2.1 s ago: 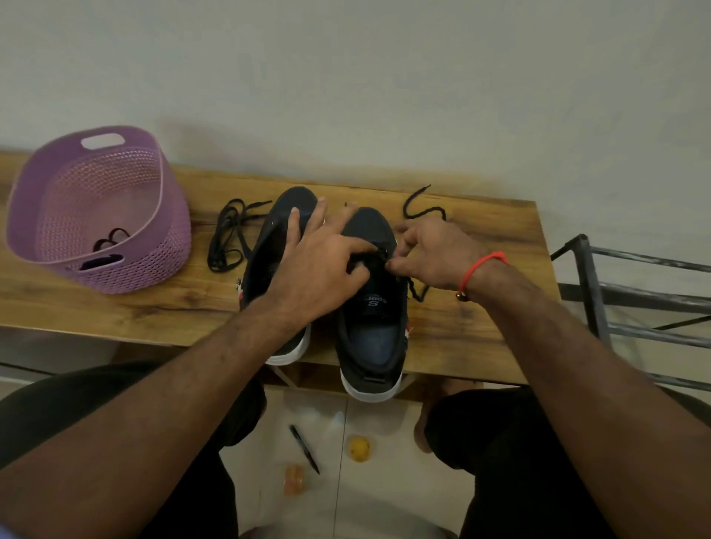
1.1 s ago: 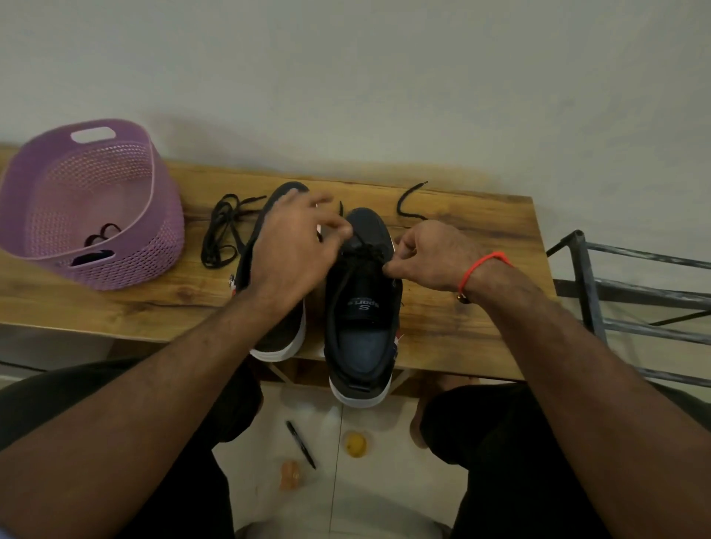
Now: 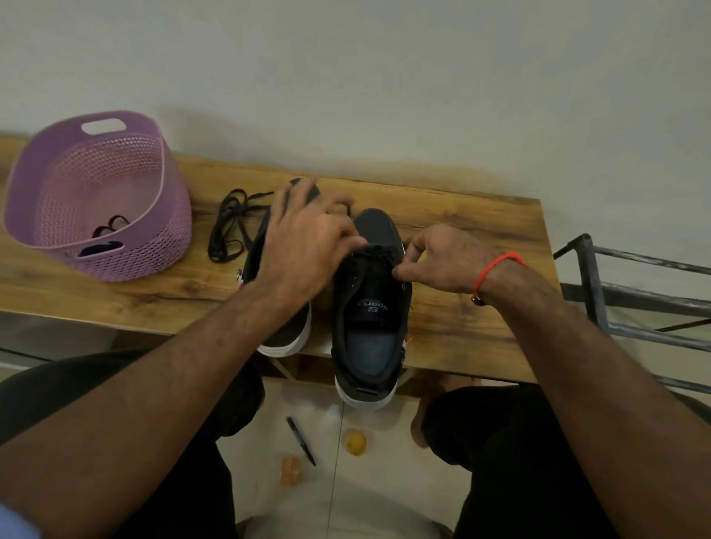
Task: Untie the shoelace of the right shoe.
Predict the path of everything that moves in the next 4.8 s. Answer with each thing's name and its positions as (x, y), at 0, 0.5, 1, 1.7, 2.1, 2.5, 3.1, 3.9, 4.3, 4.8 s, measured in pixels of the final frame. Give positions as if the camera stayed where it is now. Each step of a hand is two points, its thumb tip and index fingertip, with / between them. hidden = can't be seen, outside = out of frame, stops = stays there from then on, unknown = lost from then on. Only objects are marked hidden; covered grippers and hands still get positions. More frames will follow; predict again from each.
black shoelace: (373, 255) (379, 255) (377, 258) (369, 254) (362, 252) (355, 255) (366, 252) (376, 247) (373, 252) (378, 245)
left hand: (363, 241)/(351, 236) (373, 256)/(364, 252) (371, 280)/(370, 216) (348, 275)/(331, 200) stops
right hand: (393, 270)/(404, 274) (391, 277)/(403, 274) (390, 275)/(398, 265) (390, 244)/(408, 244) (382, 249)/(395, 249) (364, 261)/(372, 256) (381, 241)/(387, 237) (404, 227)/(415, 225) (397, 233)/(401, 230) (411, 226)/(420, 222)

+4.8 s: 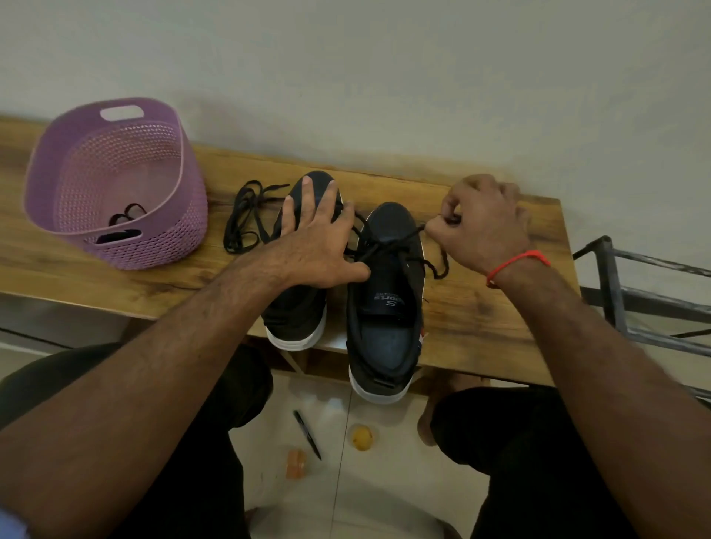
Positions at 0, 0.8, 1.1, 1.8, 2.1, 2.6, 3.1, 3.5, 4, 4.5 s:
black shoelace: (398, 241) (393, 251) (395, 251) (418, 245) (388, 234) (412, 250) (394, 246) (412, 247) stops
left hand: (366, 271)/(348, 196) (381, 266)/(384, 197) (345, 269)/(347, 187) (411, 254)/(409, 248) (363, 211)/(360, 196) (417, 278)/(398, 255) (385, 237)/(381, 234) (405, 256)/(403, 241) (397, 267)/(394, 255) (400, 254)/(401, 233)
right hand: (432, 223)/(442, 219) (391, 263)/(411, 238) (433, 269)/(440, 232) (417, 267)/(418, 232) (419, 267)/(417, 232) (416, 268)/(416, 213) (418, 268)/(419, 213) (416, 268)/(416, 216) stops

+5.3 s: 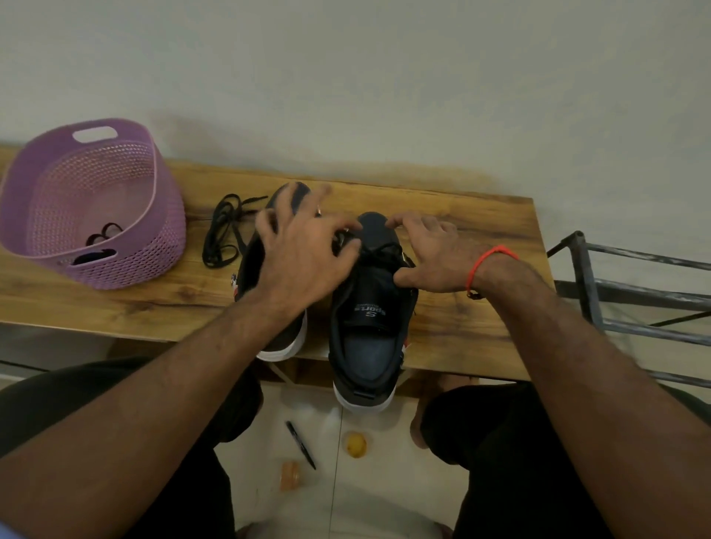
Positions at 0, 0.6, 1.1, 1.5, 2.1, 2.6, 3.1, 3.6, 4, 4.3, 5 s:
black shoelace: (367, 251) (350, 241) (346, 241) (369, 247) (340, 243) (355, 251) (348, 250) (346, 250) (342, 247) (347, 248) (337, 248)
left hand: (357, 242)/(356, 227) (332, 225)/(328, 203) (321, 219)/(314, 220) (364, 265)/(369, 231) (334, 261)/(320, 190) (337, 261)/(318, 187) stops
right hand: (391, 276)/(387, 221) (391, 277)/(387, 219) (392, 275)/(390, 200) (393, 275)/(391, 200) (346, 262)/(346, 239) (396, 234)/(405, 234) (382, 239)/(393, 241) (376, 242)/(386, 244) (352, 267)/(361, 263) (384, 231)/(395, 221) (350, 263)/(357, 230)

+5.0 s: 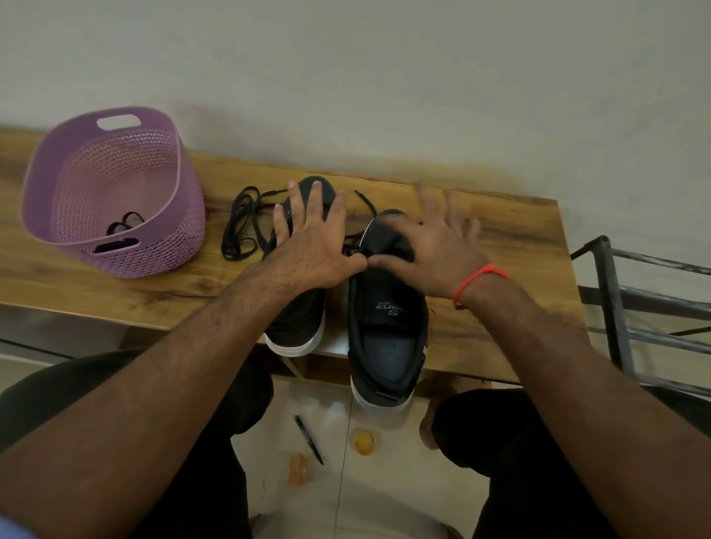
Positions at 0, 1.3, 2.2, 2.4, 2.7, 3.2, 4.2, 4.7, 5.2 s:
black shoelace: (359, 244) (387, 240) (396, 253) (413, 251) (412, 253) (414, 253) (407, 244) (381, 227) (363, 223)
left hand: (362, 259)/(339, 185) (360, 257)/(352, 186) (345, 255)/(382, 226) (398, 266)/(416, 240) (406, 252)/(404, 243) (418, 267)/(419, 254) (403, 254)/(408, 233) (397, 227)/(398, 200) (349, 191)/(338, 184)
right hand: (372, 260)/(380, 227) (405, 239)/(404, 239) (416, 253)/(431, 263) (422, 256)/(435, 269) (419, 259)/(432, 270) (422, 262)/(428, 267) (428, 265)/(437, 267) stops

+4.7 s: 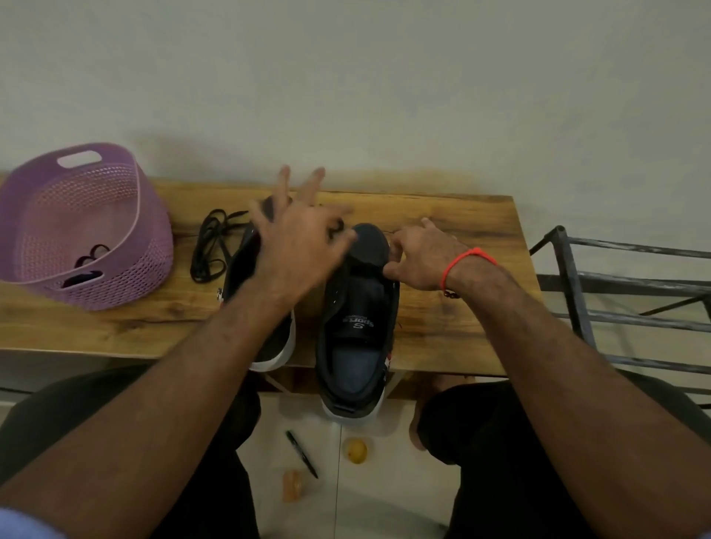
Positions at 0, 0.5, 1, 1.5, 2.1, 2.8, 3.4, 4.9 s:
black shoelace: (339, 237) (322, 235) (323, 239) (323, 243) (328, 248) (354, 249) (332, 248) (334, 251)
left hand: (353, 235)/(352, 210) (304, 206)/(294, 200) (320, 271)/(296, 202) (321, 270)/(294, 203) (322, 270)/(295, 209) stops
right hand: (384, 268)/(393, 267) (383, 267)/(393, 268) (385, 273)/(357, 241) (342, 259)/(346, 256) (354, 259)/(363, 260) (387, 237)/(397, 235) (343, 267)/(353, 244) (351, 252)/(359, 250)

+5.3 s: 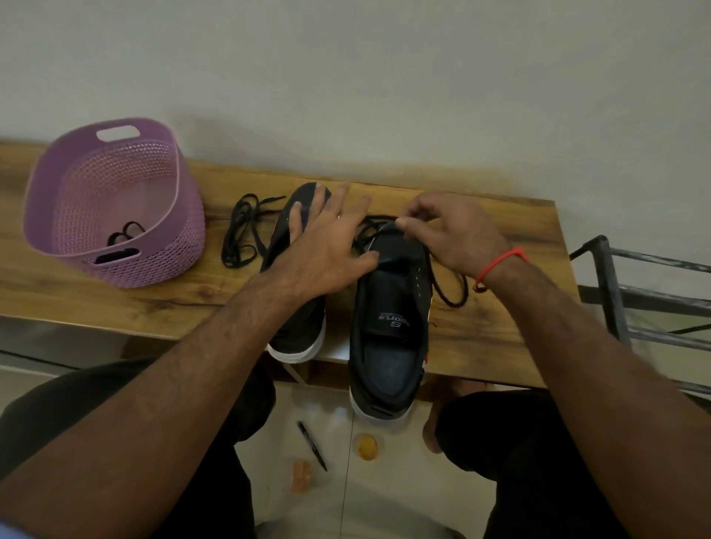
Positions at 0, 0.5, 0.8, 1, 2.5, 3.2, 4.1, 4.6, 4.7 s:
black shoelace: (392, 223) (399, 163) (432, 225) (394, 176) (350, 227) (342, 190) (296, 192) (376, 227) (375, 221)
left hand: (376, 253)/(368, 191) (251, 153)/(271, 154) (371, 219)/(350, 162) (451, 257)/(425, 216) (265, 110)/(287, 131) (270, 143)/(293, 152) (281, 143)/(282, 125) (388, 183)/(403, 215) (375, 177)/(395, 204)
right hand: (398, 220)/(399, 224) (447, 161)/(449, 187) (443, 147)/(443, 181) (406, 165)/(395, 198) (429, 172)/(413, 189) (424, 173)/(411, 201) (393, 248)/(376, 248) (392, 202)/(378, 187) (388, 208)/(372, 200)

